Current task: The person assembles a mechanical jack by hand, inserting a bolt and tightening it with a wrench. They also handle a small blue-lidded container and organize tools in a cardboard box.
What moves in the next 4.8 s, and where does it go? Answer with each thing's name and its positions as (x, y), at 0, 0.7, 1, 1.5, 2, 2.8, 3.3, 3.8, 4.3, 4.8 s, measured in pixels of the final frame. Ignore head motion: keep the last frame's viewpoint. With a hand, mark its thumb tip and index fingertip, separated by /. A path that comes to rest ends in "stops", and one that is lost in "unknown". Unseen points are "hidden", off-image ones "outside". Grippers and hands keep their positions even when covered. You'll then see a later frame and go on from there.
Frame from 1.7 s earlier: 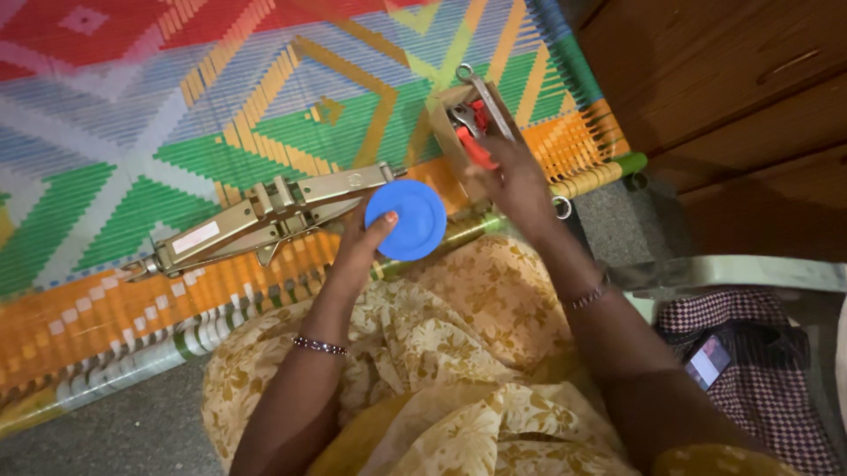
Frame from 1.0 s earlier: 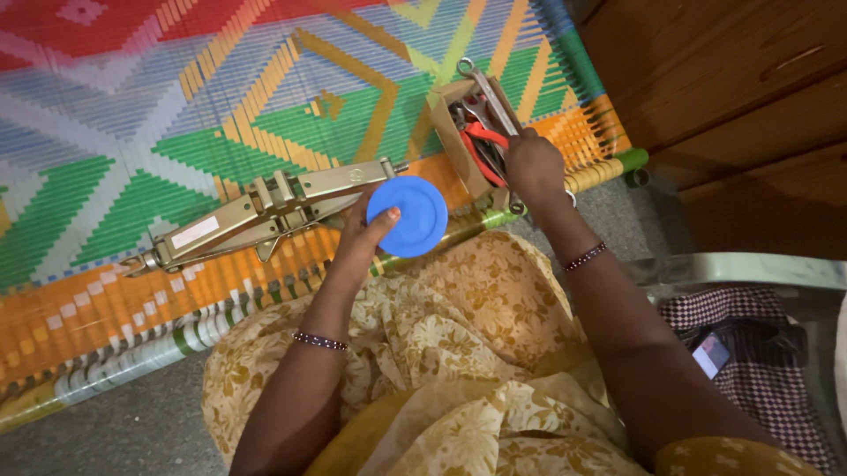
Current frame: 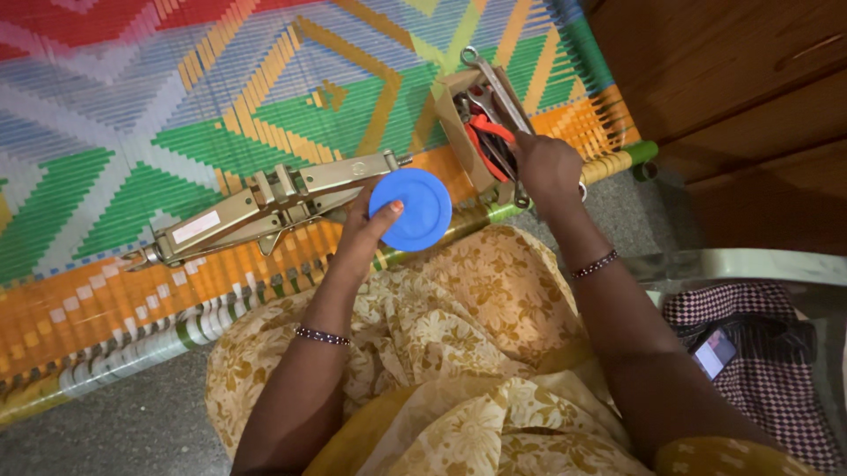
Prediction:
blue-lidded round container: (410, 209) (413, 206) (419, 202) (482, 84) (471, 87) stops
small flat open-end wrench: hidden hidden hidden (413, 184) (413, 184) (413, 184) (413, 184) (413, 184) (396, 191) (391, 190)
left hand: (398, 202)/(392, 177) (407, 203)/(403, 175) (410, 202)/(404, 175) (395, 203)/(398, 175) (396, 203)/(395, 180) (284, 193)/(290, 167) (345, 189)/(356, 175) outside/(555, 456) outside outside/(694, 461)
right hand: (515, 145)/(521, 147) (411, 243)/(416, 152) (416, 249)/(406, 171) (474, 122)/(492, 57) (469, 110)/(472, 66) (456, 149)/(454, 119) (456, 147)/(456, 120) (442, 167)/(441, 147) (412, 196)/(410, 187) (404, 198)/(405, 186)

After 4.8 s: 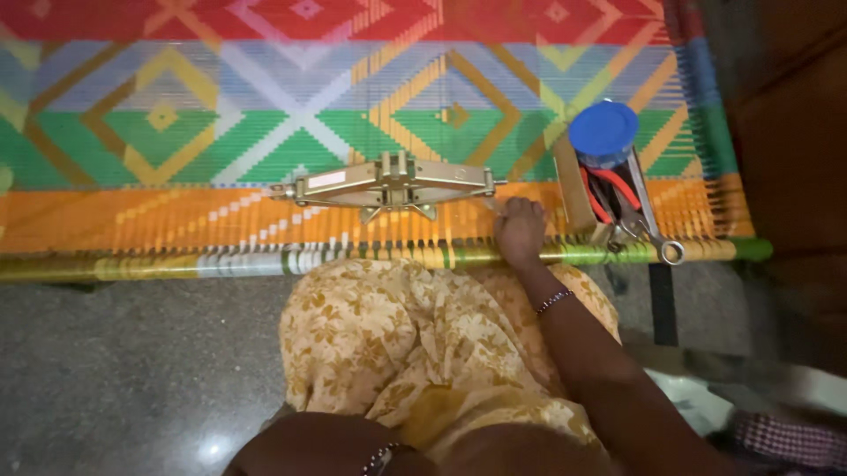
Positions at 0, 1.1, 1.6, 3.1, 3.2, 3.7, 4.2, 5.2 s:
small flat open-end wrench: (494, 205) (516, 191) (514, 192) (511, 203) (509, 201) (521, 191) (509, 187) (502, 201)
left hand: outside/(752, 434) (395, 163)/(363, 140) (423, 182)/(377, 152) (416, 195)/(386, 171) (416, 194)/(385, 170) (417, 199)/(388, 173) (416, 204)/(390, 177) (411, 197)/(384, 175)
right hand: (501, 216)/(506, 206) (516, 198)/(518, 190) (519, 205)/(515, 184) (516, 207)/(514, 188) (513, 212)/(515, 191) (523, 212)/(537, 176) (534, 210)/(540, 164) (518, 217)/(527, 169)

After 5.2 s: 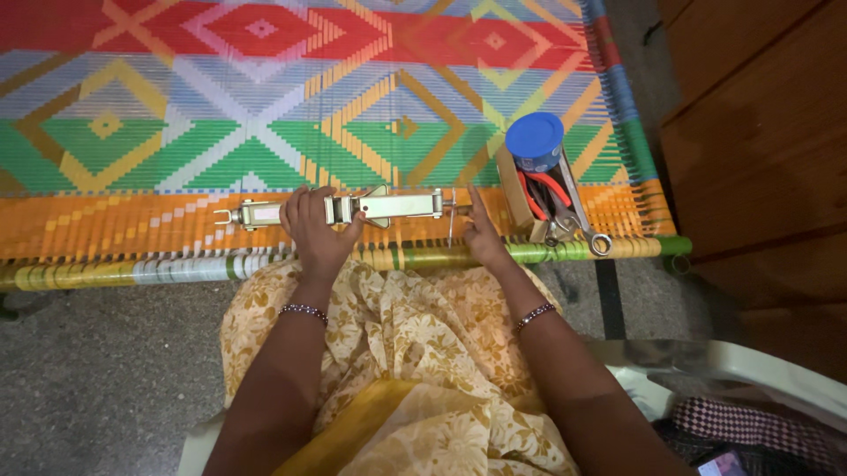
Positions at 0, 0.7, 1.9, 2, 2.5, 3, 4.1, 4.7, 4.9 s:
small flat open-end wrench: (451, 218) (454, 187) (450, 223) (448, 224) (452, 205) (448, 213) (447, 201) (449, 204) (452, 209)
right hand: (469, 233)/(472, 188) (471, 224)/(483, 175) (462, 233)/(473, 184) (459, 233)/(467, 190) (466, 225)/(480, 177) (464, 230)/(471, 182) (447, 234)/(450, 190) (448, 221)/(446, 187) (453, 218)/(446, 191)

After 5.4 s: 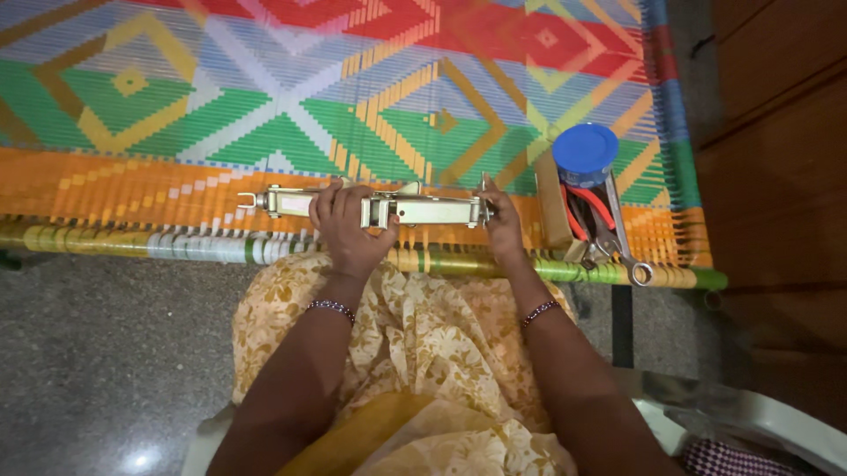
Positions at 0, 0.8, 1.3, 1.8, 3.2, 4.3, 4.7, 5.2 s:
right hand: (485, 203)/(484, 193) (481, 222)/(478, 189) (482, 229)/(505, 195) (516, 203)/(520, 178) (497, 202)/(501, 178) (486, 214)/(483, 192) (503, 217)/(479, 191) (511, 214)/(487, 188)

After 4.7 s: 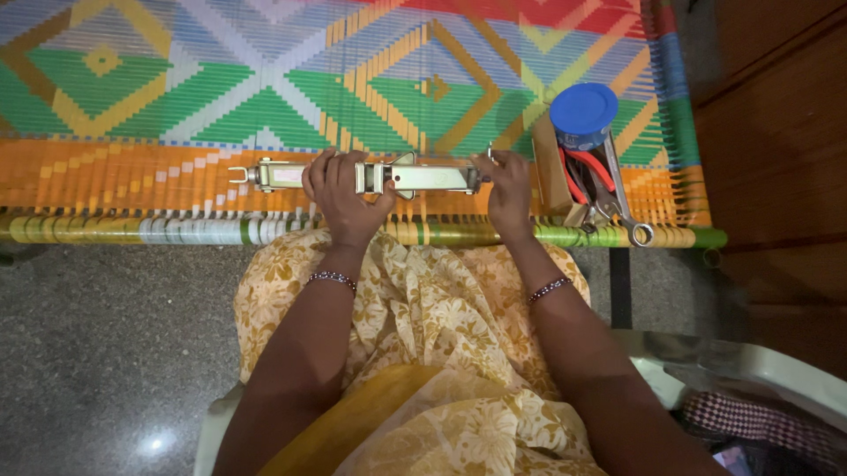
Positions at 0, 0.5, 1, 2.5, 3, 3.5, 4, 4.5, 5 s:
small flat open-end wrench: (488, 159) (474, 167) (476, 171) (488, 181) (484, 179) (479, 181) (472, 184) stops
left hand: (386, 182)/(363, 158) (386, 183)/(364, 158) (386, 185)/(364, 160) (392, 178)/(364, 152) (389, 173)/(361, 149) (384, 170)/(360, 147) (365, 160)/(345, 139) stops
right hand: (500, 183)/(475, 158) (508, 180)/(483, 154) (479, 192)/(470, 161) (481, 191)/(476, 192) (476, 192)/(470, 182) (473, 193)/(472, 196) (470, 195)/(466, 195) (471, 195)/(471, 179) (467, 188)/(470, 179)

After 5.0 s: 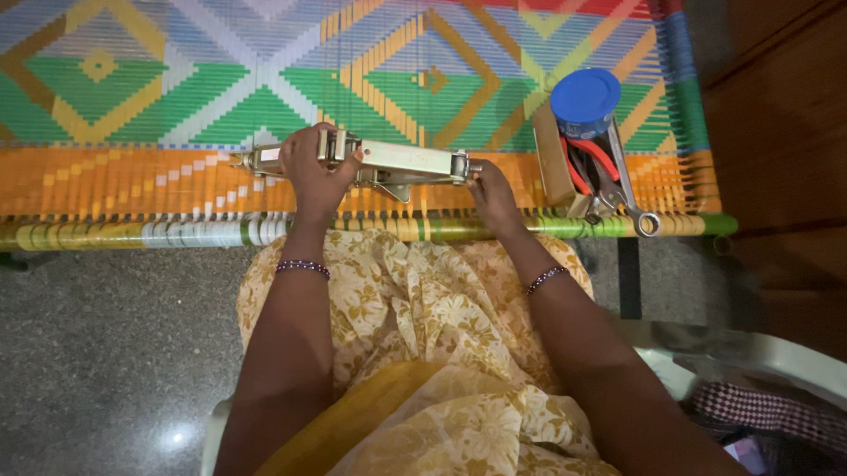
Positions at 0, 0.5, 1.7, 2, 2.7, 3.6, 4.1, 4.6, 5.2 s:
small flat open-end wrench: (470, 173) (470, 180) (478, 172) (476, 173) (475, 179) (478, 173) (483, 166) (484, 172) (488, 174)
left hand: (358, 156)/(335, 134) (374, 153)/(337, 129) (386, 154)/(353, 130) (386, 153)/(351, 130) (387, 152)/(349, 127) (397, 168)/(348, 125) (394, 162)/(350, 122) (396, 166)/(354, 125) (397, 171)/(355, 130)
right hand: (464, 177)/(467, 168) (470, 177)/(463, 184) (470, 191)/(472, 177) (467, 186)/(467, 176) (470, 184)/(468, 183) (482, 178)/(473, 180) (486, 169)/(468, 191) (474, 187)/(473, 188) (477, 186)/(488, 173)

